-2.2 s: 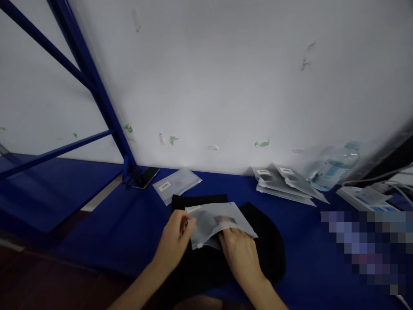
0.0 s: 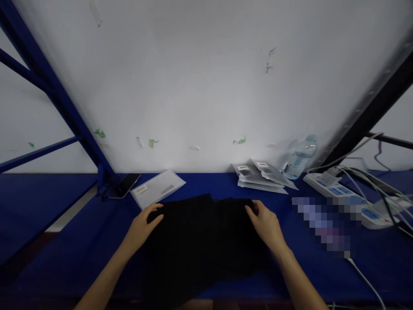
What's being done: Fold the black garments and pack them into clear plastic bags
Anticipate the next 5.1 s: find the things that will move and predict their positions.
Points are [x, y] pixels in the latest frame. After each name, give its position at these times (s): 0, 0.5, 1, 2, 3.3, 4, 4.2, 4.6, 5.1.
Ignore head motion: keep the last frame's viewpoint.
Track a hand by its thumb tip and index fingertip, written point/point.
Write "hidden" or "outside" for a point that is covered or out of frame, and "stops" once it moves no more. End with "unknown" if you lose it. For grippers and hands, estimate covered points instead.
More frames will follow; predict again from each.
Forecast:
frosted zip bag with barcode label: [272, 173] [272, 173] [272, 173] [272, 173] [274, 171] [221, 195] [219, 195] [210, 203] [213, 200]
black garment: [206, 237] [203, 244] [204, 250] [201, 238] [211, 224] stops
left hand: [162, 213]/[163, 207] [151, 233]/[156, 228] unknown
right hand: [248, 203]/[248, 202] [242, 214]/[239, 213] [258, 247]/[250, 241] [243, 210]/[238, 208] [271, 169]/[268, 169] [216, 203]/[213, 209] [208, 213]/[198, 207] [232, 201]/[225, 198] [227, 204]/[218, 203]

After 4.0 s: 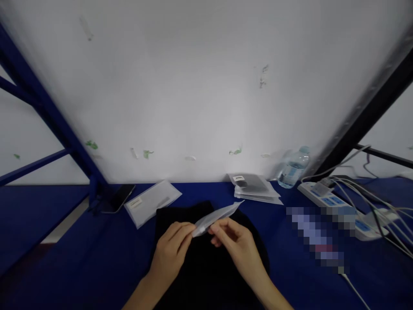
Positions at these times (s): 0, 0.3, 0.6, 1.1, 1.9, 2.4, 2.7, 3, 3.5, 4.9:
frosted zip bag with barcode label: [217, 217] [215, 217] [206, 224] [209, 221] [209, 220] [152, 198] stops
black garment: hidden hidden hidden [208, 224] [205, 245] [205, 256] [198, 256] [214, 261] [212, 262] [207, 260]
left hand: [190, 231]/[199, 229] [188, 239]/[197, 235] [177, 240]/[186, 234] [178, 241]/[187, 234] [186, 220]/[190, 218] [130, 200]/[128, 195] [175, 233]/[179, 229] [195, 250]/[191, 249] [189, 240]/[189, 242] outside/[156, 301]
right hand: [212, 226]/[209, 230] [204, 236]/[194, 229] [229, 220]/[221, 216] [223, 226]/[214, 224] [219, 246]/[210, 240] [202, 293]/[198, 267] [197, 274]/[192, 263] [254, 246]/[256, 236] [244, 232]/[241, 227] [271, 269]/[263, 260]

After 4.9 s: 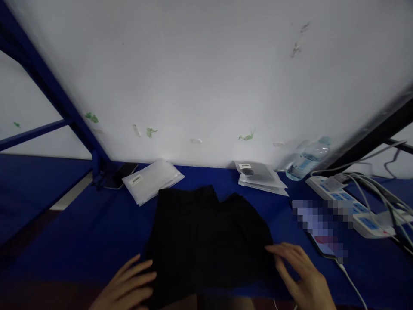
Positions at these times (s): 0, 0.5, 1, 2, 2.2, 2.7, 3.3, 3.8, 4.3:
frosted zip bag with barcode label: [259, 174] [259, 174] [259, 174] [259, 174] [260, 170] [257, 198] [263, 197] [217, 220] [205, 221]
black garment: [208, 241] [205, 243] [207, 239] [217, 243] stops
left hand: [144, 286]/[156, 272] [162, 209]/[167, 207] [168, 195]/[173, 184] [184, 217]/[187, 197] [184, 216]/[187, 197] [212, 208]/[216, 196] [230, 192]/[237, 191] [171, 234]/[179, 228] [164, 234]/[171, 228]
right hand: [272, 256]/[263, 246] [218, 203]/[215, 203] [231, 189]/[226, 183] [250, 185]/[248, 181] [259, 179]/[254, 179] [249, 202]/[241, 195] [243, 195]/[234, 186] [192, 236]/[182, 226] [246, 224]/[237, 216]

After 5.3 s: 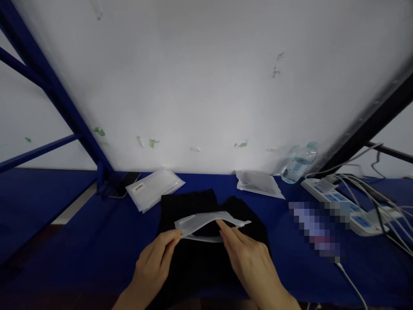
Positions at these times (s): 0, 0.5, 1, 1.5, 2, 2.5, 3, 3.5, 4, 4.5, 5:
frosted zip bag with barcode label: [208, 224] [211, 226] [200, 207] [155, 187] stops
black garment: [208, 231] [206, 236] [196, 250] [201, 248] [201, 245] [211, 242] [214, 243] [211, 247] [212, 248] [205, 244] [206, 233]
left hand: [175, 240]/[183, 235] [173, 215]/[183, 236] [181, 185]/[185, 191] [134, 185]/[130, 180] [180, 249]/[181, 249] [181, 251]/[180, 252] [165, 222]/[165, 220] [150, 242]/[153, 238] outside/[165, 309] [156, 234]/[165, 228] [165, 197]/[165, 194]
right hand: [224, 236]/[215, 220] [219, 232]/[212, 235] [214, 256]/[202, 245] [181, 293]/[193, 263] [221, 240]/[218, 232] [230, 251]/[232, 223] [263, 219]/[265, 217] [260, 227]/[254, 221] [272, 267]/[264, 262] [224, 222]/[215, 218] [220, 193]/[218, 191]

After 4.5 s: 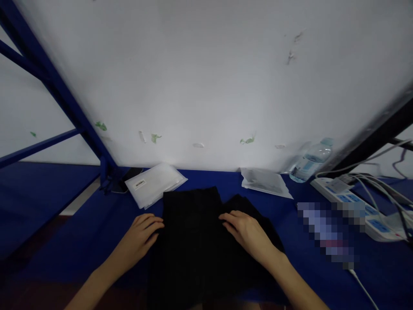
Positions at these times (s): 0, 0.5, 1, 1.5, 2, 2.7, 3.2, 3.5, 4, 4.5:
frosted zip bag with barcode label: [265, 182] [265, 182] [265, 182] [265, 182] [265, 182] [251, 171] [214, 222] [217, 226] [211, 227] [208, 239]
black garment: [206, 250] [207, 237] [218, 236] [220, 235] [208, 251] [208, 251] [208, 251] [208, 251] [208, 251] hidden
black garment: hidden hidden hidden hidden hidden hidden hidden hidden [211, 224] [208, 248]
left hand: [157, 231]/[166, 226] [167, 194]/[166, 190] [185, 249]/[191, 223] unknown
right hand: [227, 221]/[218, 218] [223, 192]/[222, 189] [251, 221]/[248, 221] [240, 209]/[235, 202] [258, 192]/[256, 189] [260, 174]/[259, 171] [201, 225]/[195, 212] [197, 229]/[193, 225] [248, 226]/[242, 215] [222, 247]/[216, 243]

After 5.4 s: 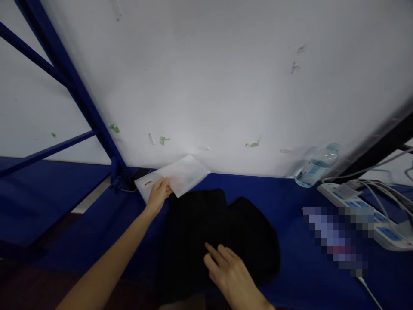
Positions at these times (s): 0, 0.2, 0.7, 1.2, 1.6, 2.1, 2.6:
frosted zip bag with barcode label: [181, 176] [164, 181] stops
left hand: [171, 175]/[175, 179] [150, 178]/[151, 180] [196, 222]/[197, 223] [196, 223]/[194, 223] [174, 217]/[172, 215] [164, 227]/[168, 224] [157, 277]/[169, 269]
right hand: [216, 259]/[205, 256] [210, 267]/[205, 258] [234, 239]/[228, 233] [245, 230]/[249, 214] [277, 224]/[276, 223] [257, 220]/[251, 218] [274, 266]/[264, 257]

